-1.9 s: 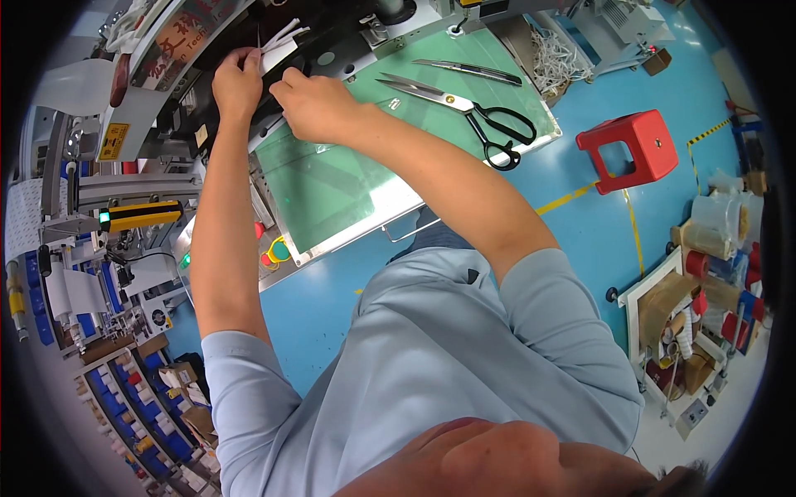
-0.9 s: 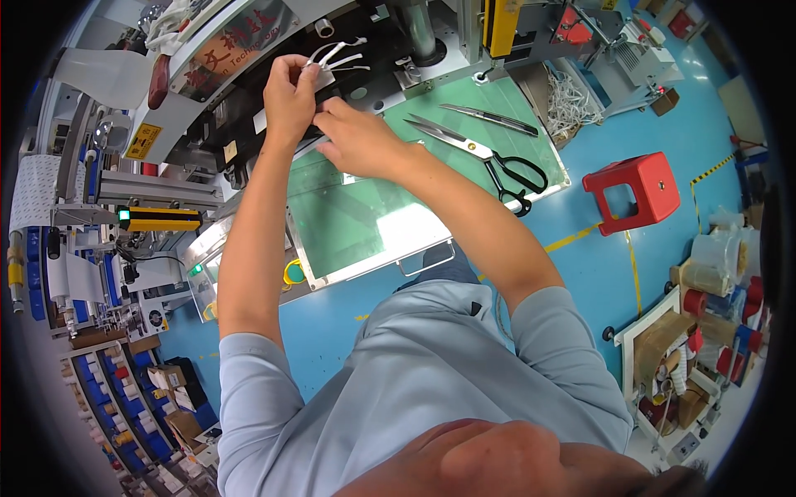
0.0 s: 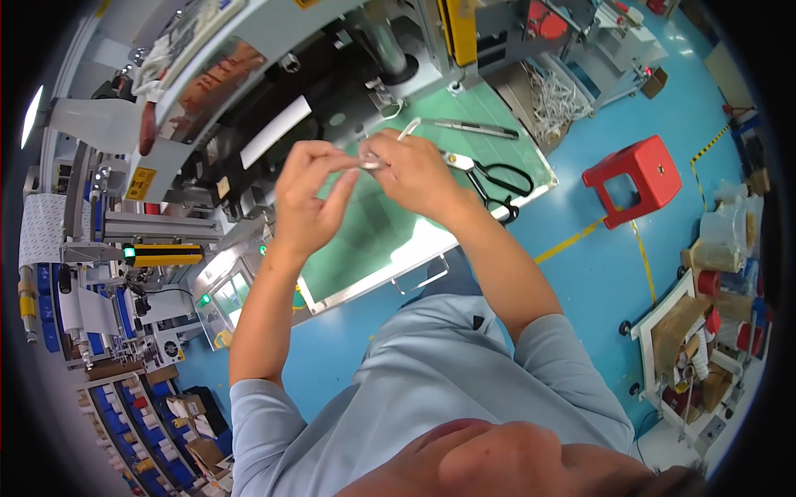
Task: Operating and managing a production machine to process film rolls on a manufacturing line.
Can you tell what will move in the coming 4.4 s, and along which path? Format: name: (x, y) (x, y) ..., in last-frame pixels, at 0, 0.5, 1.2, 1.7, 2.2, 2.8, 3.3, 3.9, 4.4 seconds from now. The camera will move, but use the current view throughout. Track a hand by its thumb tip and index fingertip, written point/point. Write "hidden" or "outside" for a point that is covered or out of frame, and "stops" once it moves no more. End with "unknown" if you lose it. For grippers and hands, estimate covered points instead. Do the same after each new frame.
bunch of white film strips: (379, 157) (430, 220) (575, 204) (583, 173) (584, 162) (611, 167) (609, 202) (584, 250) (560, 264)
black die plate with white label: (275, 132) (275, 132) (278, 124) (286, 128) (281, 130) (273, 107) (259, 115) stops
left hand: (352, 175)/(352, 163) (408, 229)/(400, 234) (311, 129)/(306, 142) (314, 112)/(311, 138) (313, 113)/(311, 132) (296, 89)/(290, 98) (349, 119)/(330, 115) (577, 260)/(571, 256) (546, 256)/(546, 262)
right hand: (377, 165)/(371, 153) (433, 231)/(429, 216) (568, 210)/(552, 194) (585, 174)/(573, 162) (581, 162)/(572, 150) (605, 176)/(598, 162) (602, 211)/(595, 195) (585, 261)/(572, 238) (574, 267)/(564, 251)

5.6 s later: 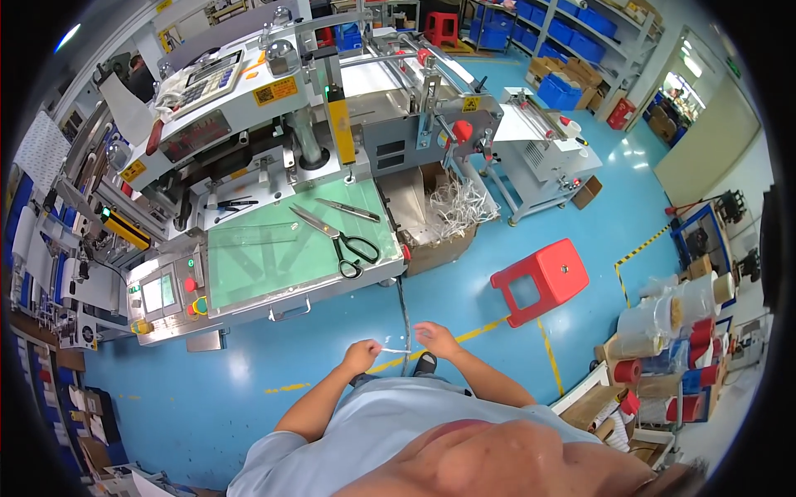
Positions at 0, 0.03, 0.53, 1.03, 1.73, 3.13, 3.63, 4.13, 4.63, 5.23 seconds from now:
bunch of white film strips: (393, 349) (398, 349) (409, 352) (404, 333) (453, 274) hidden hidden hidden hidden hidden
left hand: (378, 349)/(378, 351) (382, 348)/(383, 350) (401, 344)/(402, 345) (396, 338)/(397, 337) (354, 345)/(352, 347) (223, 315)/(228, 321) (228, 192)/(238, 199) (221, 218)/(217, 211) (106, 330)/(106, 327) (84, 328)/(88, 330)
right hand: (420, 336)/(418, 327) (415, 337)/(414, 329) (408, 349)/(408, 344) (412, 335)/(411, 329) (461, 262)/(462, 263) (447, 212)/(450, 224) (279, 168)/(280, 179) (274, 197)/(280, 173) (136, 319)/(135, 311) (106, 330)/(107, 329)

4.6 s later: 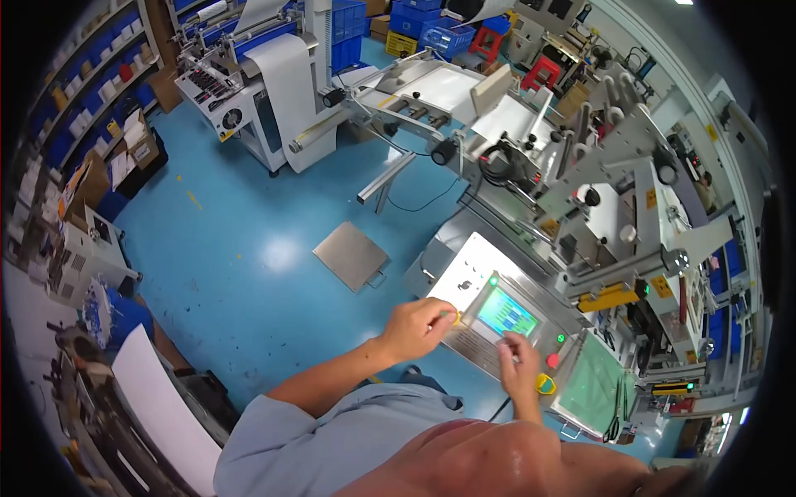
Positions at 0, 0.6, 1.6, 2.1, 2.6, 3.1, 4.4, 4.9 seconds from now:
left hand: (455, 316)/(454, 309) (271, 143)/(275, 152) (264, 95)/(262, 100) (314, 71)/(315, 66) (300, 75)/(302, 72) outside outside outside
right hand: (503, 348)/(507, 336) (349, 226)/(347, 222) (309, 220)/(310, 225) (296, 202)/(297, 208) (303, 138)/(305, 141) (324, 3)/(329, 0) (353, 10)/(354, 10) (348, 22)/(348, 22)

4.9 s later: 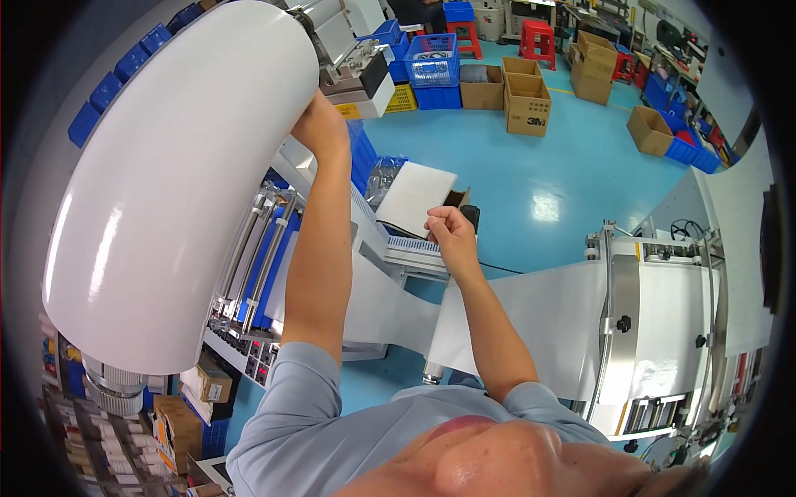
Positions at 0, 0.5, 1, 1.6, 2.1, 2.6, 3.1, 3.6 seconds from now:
left hand: (311, 76)/(305, 76) (305, 87)/(290, 90) (310, 74)/(287, 78) (305, 77)/(284, 80) unknown
right hand: (432, 218)/(429, 214) (422, 256)/(421, 251) (423, 323)/(424, 321) (476, 375)/(478, 371) (498, 449)/(499, 448) (500, 471)/(497, 469) (505, 459)/(504, 459) (495, 463)/(495, 462)

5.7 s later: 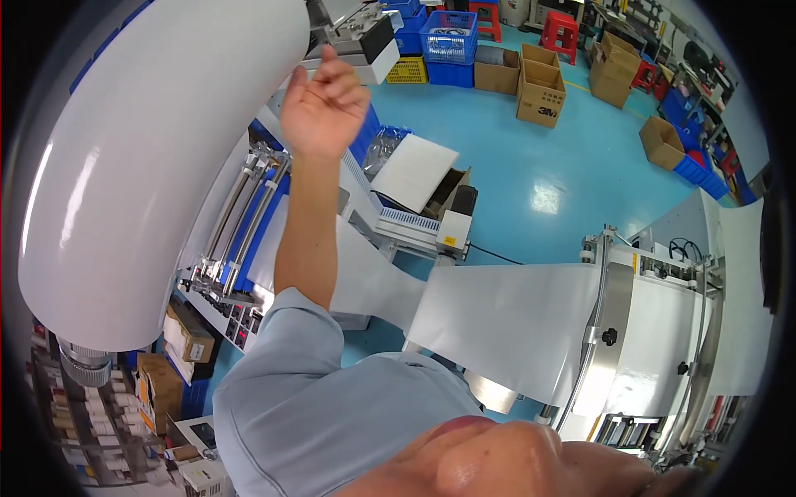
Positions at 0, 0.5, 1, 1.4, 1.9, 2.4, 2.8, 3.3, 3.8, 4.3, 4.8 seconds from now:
left hand: (304, 67)/(328, 52) (296, 53)/(303, 64) (287, 42)/(298, 48) (297, 35)/(303, 48) (311, 34)/(312, 43) (314, 26)/(314, 37) (356, 140)/(365, 166) outside unknown

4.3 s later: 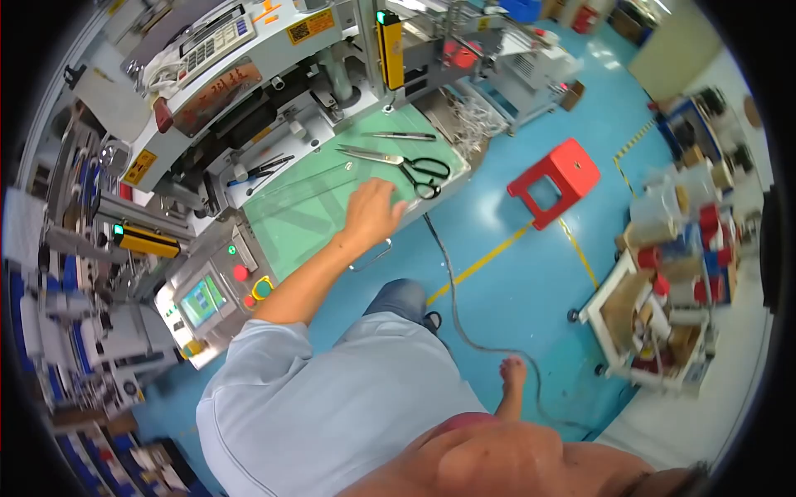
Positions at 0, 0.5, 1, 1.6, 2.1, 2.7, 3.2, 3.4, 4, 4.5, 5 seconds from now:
left hand: (398, 203)/(389, 190) (534, 150)/(530, 145) (502, 79)/(498, 80) (475, 81)/(471, 82) (456, 115)/(443, 121) (509, 116)/(508, 123) (521, 117)/(520, 125) (524, 124)/(525, 132) (528, 67)/(527, 71) (524, 39)/(522, 38) (525, 66)/(528, 70)
right hand: (512, 355)/(509, 358) (568, 216)/(565, 217) (571, 128)/(569, 129) outside (554, 95)/(554, 98) (555, 105)/(553, 106) (546, 110)/(545, 109) (548, 111)/(546, 109) (583, 95)/(581, 98) (525, 34)/(521, 34) (519, 42)/(520, 43)

